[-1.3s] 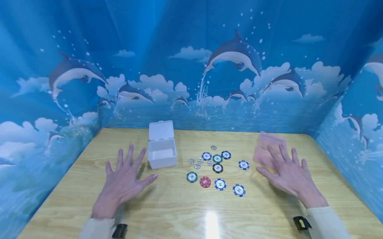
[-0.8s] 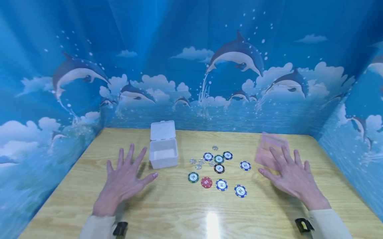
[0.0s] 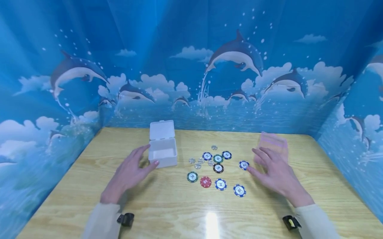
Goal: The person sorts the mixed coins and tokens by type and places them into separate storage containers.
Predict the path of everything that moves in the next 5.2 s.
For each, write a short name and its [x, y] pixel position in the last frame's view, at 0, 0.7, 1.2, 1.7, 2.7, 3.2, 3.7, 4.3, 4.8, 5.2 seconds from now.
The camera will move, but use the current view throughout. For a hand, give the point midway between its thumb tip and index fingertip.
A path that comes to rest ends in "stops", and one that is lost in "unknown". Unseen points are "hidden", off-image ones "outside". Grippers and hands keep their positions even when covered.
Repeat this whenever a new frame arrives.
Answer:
silver coin: [211, 163] [211, 163] [211, 163] [211, 163] [211, 163] [210, 163] [210, 162] [211, 162] [211, 161] [204, 155]
right hand: [250, 159] [226, 164] [212, 161] [216, 162] [209, 160] [209, 161] [208, 163] [211, 165] [211, 162] [203, 157]

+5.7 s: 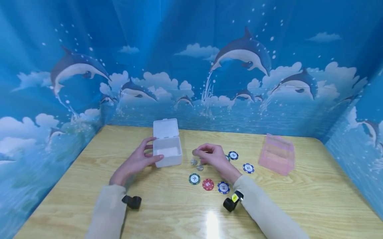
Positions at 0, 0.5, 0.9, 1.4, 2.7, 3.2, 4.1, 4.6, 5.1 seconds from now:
silver coin: [194, 152] [187, 149] [181, 147] [179, 147] hidden hidden hidden hidden hidden
right hand: [194, 152] [187, 149] [181, 147] [178, 146] [186, 143] [200, 139] [217, 144] [215, 145] [215, 149]

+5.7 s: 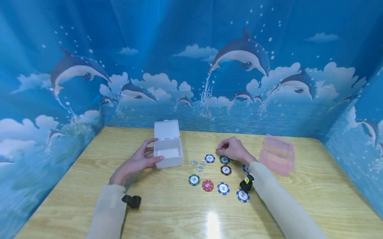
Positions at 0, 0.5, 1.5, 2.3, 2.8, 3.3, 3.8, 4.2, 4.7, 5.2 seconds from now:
silver coin: [218, 149] [217, 148] [202, 146] [186, 148] [179, 147] [178, 148] hidden hidden hidden hidden
right hand: [216, 152] [216, 149] [200, 145] [184, 147] [178, 146] [177, 146] [179, 145] [183, 143] [193, 144] [202, 147]

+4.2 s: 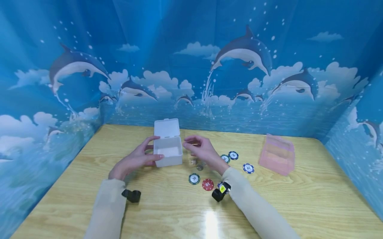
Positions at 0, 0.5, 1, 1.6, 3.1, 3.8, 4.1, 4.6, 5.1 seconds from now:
silver coin: [203, 162] [203, 162] [203, 162] [203, 162] [205, 161] [201, 156] [195, 153] [187, 147] [181, 145]
right hand: [183, 142] [194, 143] [202, 146] [201, 159] [204, 165] [200, 156] [194, 152] [185, 147] [179, 145]

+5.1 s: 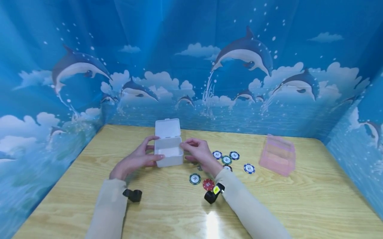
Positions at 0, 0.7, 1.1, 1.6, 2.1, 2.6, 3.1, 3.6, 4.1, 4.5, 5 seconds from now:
right hand: [180, 145] [177, 145] [177, 145] [177, 144] [177, 146] [182, 148] [189, 149] [196, 154] [198, 161] [197, 163] [198, 165]

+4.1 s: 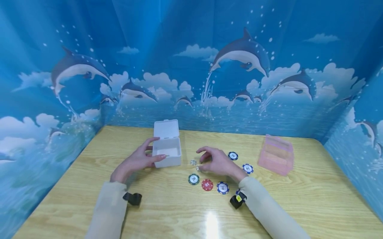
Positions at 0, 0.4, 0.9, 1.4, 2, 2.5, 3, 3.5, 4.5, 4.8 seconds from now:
silver coin: [199, 169] [199, 169] [199, 169] [199, 169] [199, 167] [200, 167] [201, 164] [199, 159] [192, 155] [189, 152]
right hand: [197, 161] [196, 164] [197, 166] [197, 165] [197, 167] [199, 169] [199, 165] [197, 158] [191, 154] [188, 151]

